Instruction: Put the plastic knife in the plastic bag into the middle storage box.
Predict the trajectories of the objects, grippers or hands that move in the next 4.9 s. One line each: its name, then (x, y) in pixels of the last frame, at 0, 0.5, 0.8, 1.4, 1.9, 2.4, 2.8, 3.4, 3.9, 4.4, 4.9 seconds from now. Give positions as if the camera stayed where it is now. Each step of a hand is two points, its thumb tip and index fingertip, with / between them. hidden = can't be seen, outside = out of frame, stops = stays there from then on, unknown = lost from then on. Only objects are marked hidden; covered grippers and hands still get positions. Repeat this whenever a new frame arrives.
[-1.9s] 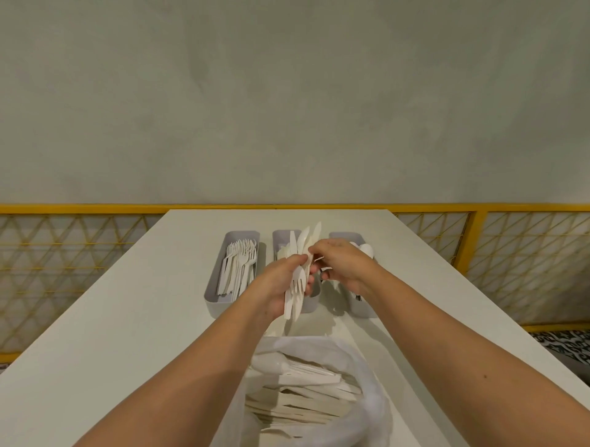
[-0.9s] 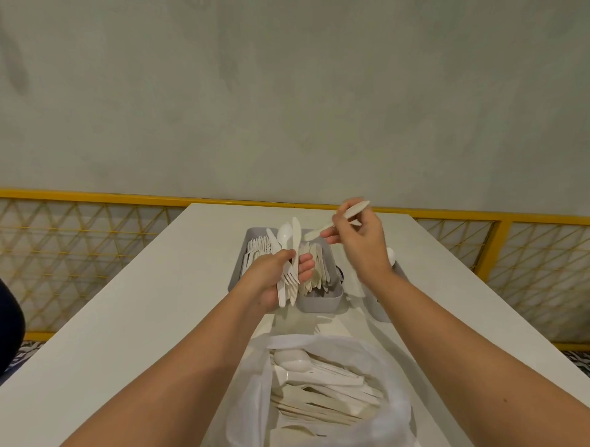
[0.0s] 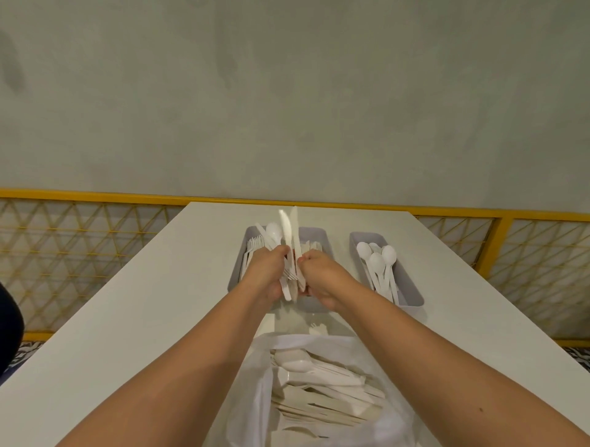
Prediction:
small bunch of white plastic cutlery: (281, 263) (277, 264) (275, 263) (314, 267) (330, 270) (326, 269) (327, 270) (306, 280) (279, 259) (266, 250) (263, 246)
cream plastic knife: (297, 245) (322, 242) (315, 263) hidden hidden hidden hidden hidden hidden hidden hidden
cream plastic knife: (289, 247) (322, 245) (314, 265) hidden hidden hidden hidden hidden hidden hidden hidden
white plastic spoon: (276, 242) (276, 243) (281, 241) (321, 248) (383, 239) (390, 263) (377, 266) hidden hidden hidden hidden
white plastic fork: (274, 249) (272, 249) (272, 245) (312, 259) (330, 258) (325, 257) (328, 256) (336, 235) (288, 261) (268, 250) (263, 246)
left hand: (286, 251)/(293, 249) (289, 252)/(294, 252) (288, 249)/(292, 251) (322, 247)/(339, 261) (343, 254)/(353, 258) (340, 253)/(348, 255) (342, 251)/(348, 254) (308, 252)/(328, 265) (273, 245)/(291, 244) (275, 258)/(283, 254) (232, 271)/(230, 264)
right hand: (300, 262)/(284, 264) (325, 258)/(318, 263) (322, 267)/(321, 266) (319, 245)/(317, 256) (383, 234)/(373, 224) (392, 277)/(391, 261) (376, 259)/(371, 251) (346, 210)/(349, 213) (296, 265)/(282, 261) (288, 265)/(275, 248) (268, 262)/(263, 258)

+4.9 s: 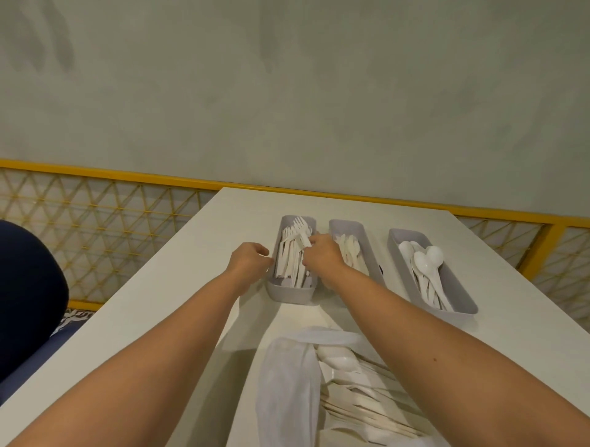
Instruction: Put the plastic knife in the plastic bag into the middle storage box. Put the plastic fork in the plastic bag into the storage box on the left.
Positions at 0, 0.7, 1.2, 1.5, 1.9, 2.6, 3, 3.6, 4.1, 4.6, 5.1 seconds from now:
translucent white plastic bag: (341, 391) (341, 391) (341, 391) (341, 391) (336, 383) (345, 380) (346, 369) (342, 376) (343, 374) (351, 384) (351, 384)
bunch of mixed plastic cutlery: hidden hidden hidden hidden (338, 369) (349, 374) (351, 366) (358, 338) (381, 294) (356, 293) (334, 266)
left hand: (271, 259)/(268, 252) (272, 260)/(271, 256) (335, 307)/(330, 304) (324, 384)/(332, 359) (294, 366)/(317, 322) (302, 358)/(326, 319) (276, 348)/(318, 329) (316, 393)/(320, 315) (300, 384)/(322, 333) (372, 268)/(381, 292) (342, 240)/(357, 247)
right hand: (309, 253)/(301, 248) (292, 260)/(289, 262) (327, 303)/(335, 322) (350, 415)/(348, 377) (344, 426)/(326, 362) (355, 415)/(360, 401) (366, 400)/(365, 394) (350, 374)/(338, 347) (358, 292)/(358, 299) (327, 291)/(333, 304) (344, 260)/(333, 271)

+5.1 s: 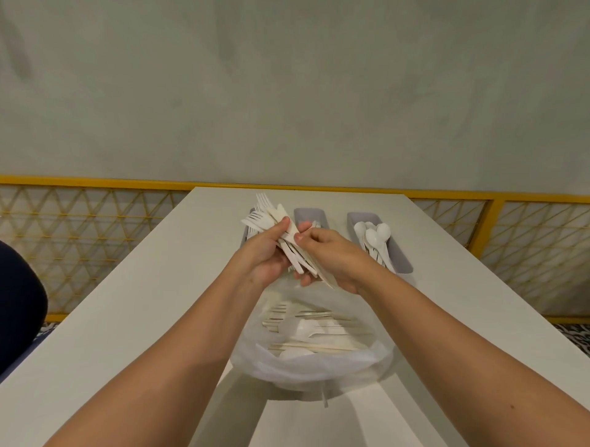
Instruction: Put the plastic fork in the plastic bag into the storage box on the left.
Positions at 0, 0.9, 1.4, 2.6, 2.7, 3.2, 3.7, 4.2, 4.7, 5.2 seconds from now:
bunch of mixed plastic cutlery: (288, 241) (284, 230) (281, 233) (273, 235) (274, 234) (280, 236) (272, 235) (270, 235) (232, 241) (232, 248)
few cream plastic knives: (304, 247) (309, 231) (307, 233) (310, 238) (308, 242) hidden hidden hidden hidden hidden
few white plastic forks: hidden hidden hidden (280, 227) (281, 225) (290, 223) (284, 212) (277, 217) (284, 225) (264, 239)
left hand: (292, 219)/(304, 224) (297, 221)/(302, 218) (292, 221)/(302, 221) (286, 222)/(294, 224) (286, 220)/(293, 223) (290, 220)/(304, 223) (271, 207)/(288, 216) (268, 214)/(283, 216) (234, 225)/(240, 227) (234, 231)/(241, 235)
right hand: (293, 234)/(287, 245) (303, 223)/(298, 236) (305, 224)/(298, 236) (316, 236)/(318, 224) (308, 223)/(305, 220) (285, 211)/(285, 215) (274, 225)/(272, 222) (275, 219)/(273, 232) (283, 234)/(273, 234) (264, 234)/(262, 239)

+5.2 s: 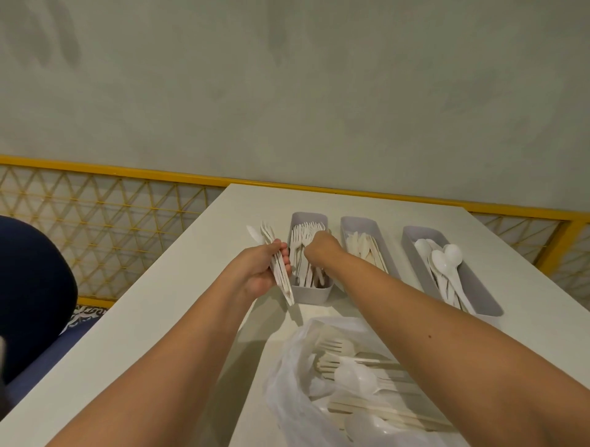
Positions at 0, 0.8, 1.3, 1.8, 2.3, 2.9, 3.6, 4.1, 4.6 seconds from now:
bunch of mixed plastic cutlery: (277, 263) (289, 253) (305, 255) (314, 254) (309, 253) (292, 248) (271, 255) (288, 252) (314, 236)
cream plastic knife: hidden (298, 247) (326, 252) (365, 261) hidden hidden hidden hidden hidden
white plastic fork: hidden hidden (307, 247) (319, 244) (315, 242) (321, 215) (308, 254) hidden hidden
white plastic spoon: hidden hidden hidden hidden hidden (293, 238) (273, 248) (292, 240) (329, 243)
white plastic spoon: hidden hidden hidden (311, 257) (309, 259) (289, 255) (269, 260) (285, 258) (314, 234)
left hand: (280, 243)/(289, 248) (290, 234)/(307, 238) (305, 239)/(325, 243) (324, 236)/(336, 237) (315, 236)/(332, 237) (300, 229)/(315, 228) (275, 237)/(289, 243) (297, 233)/(311, 238) (311, 205)/(338, 226)
right hand: (313, 248)/(308, 252) (293, 244)/(295, 235) (328, 249)/(324, 233) (377, 260)/(368, 255) (317, 238)/(317, 247) (318, 225)/(321, 233) (307, 265)/(304, 267) (293, 240)/(285, 248) (326, 241)/(314, 242)

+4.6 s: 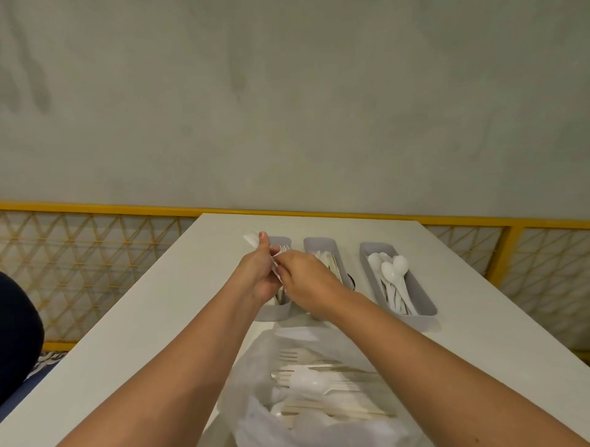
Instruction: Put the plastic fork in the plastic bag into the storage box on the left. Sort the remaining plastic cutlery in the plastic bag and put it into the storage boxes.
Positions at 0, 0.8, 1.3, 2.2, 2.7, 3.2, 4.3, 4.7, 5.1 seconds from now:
translucent white plastic bag: (318, 391) (318, 391) (318, 391) (318, 391) (326, 389) (326, 379) (313, 380) stops
white plastic spoon: (276, 264) (409, 252) (410, 277) (411, 288) (411, 288) (411, 288) hidden hidden hidden
white plastic spoon: (266, 256) (401, 274) (400, 283) (401, 291) (401, 291) (401, 291) hidden hidden hidden
handful of white plastic cutlery: hidden hidden hidden (328, 375) (321, 371) (342, 327) (352, 268) (302, 278) (293, 268)
left hand: (265, 231)/(291, 248) (393, 274)/(396, 275) (391, 305)/(385, 305) (299, 362)/(302, 358) (274, 367)/(290, 332) (265, 360)/(289, 334) (305, 283)/(309, 278) (313, 268)/(331, 280) (307, 269)/(326, 270)
right hand: (277, 262)/(269, 264) (409, 266)/(406, 252) (410, 292)/(404, 286) (333, 381)/(312, 352) (331, 396)/(339, 377) (348, 357)/(337, 344) (334, 264)/(332, 266) (302, 305)/(296, 280) (301, 285)/(290, 271)

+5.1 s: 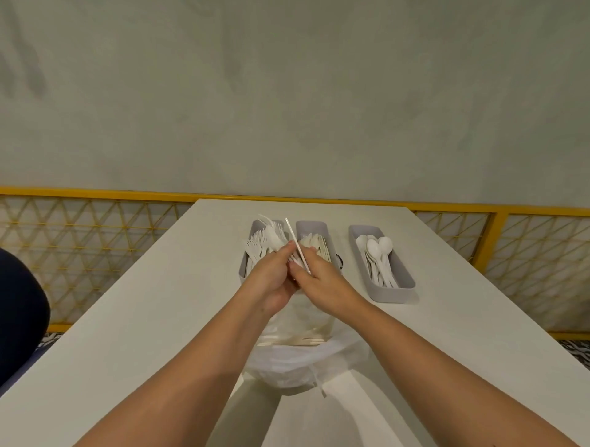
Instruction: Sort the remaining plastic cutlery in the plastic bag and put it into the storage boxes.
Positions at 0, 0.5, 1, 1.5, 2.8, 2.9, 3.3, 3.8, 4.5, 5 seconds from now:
handful of white plastic cutlery: (281, 243) (280, 260) (276, 265) (278, 263) (237, 264) (234, 262) (230, 258) (231, 259) (264, 247) (274, 248)
white plastic fork: (298, 246) (325, 241) (330, 235) (301, 232) (257, 244) (270, 233) (266, 253) (258, 254) hidden hidden
cream plastic knife: hidden hidden hidden hidden (239, 262) (236, 260) (231, 257) (232, 257) (279, 234) (312, 253)
left hand: (294, 244)/(312, 245) (282, 243)/(291, 244) (281, 248)/(295, 250) (277, 243)/(289, 245) (239, 253)/(251, 254) (238, 251)/(244, 250) (236, 246)/(243, 246) (233, 246)/(241, 245) (273, 239)/(279, 238) (287, 238)/(294, 238)
right hand: (288, 257)/(279, 246) (315, 229)/(308, 233) (332, 209)/(321, 215) (305, 230)/(307, 227) (249, 247)/(249, 250) (264, 232)/(264, 235) (270, 250)/(270, 243) (250, 231)/(252, 238) (281, 231)/(281, 235) (317, 251)/(317, 245)

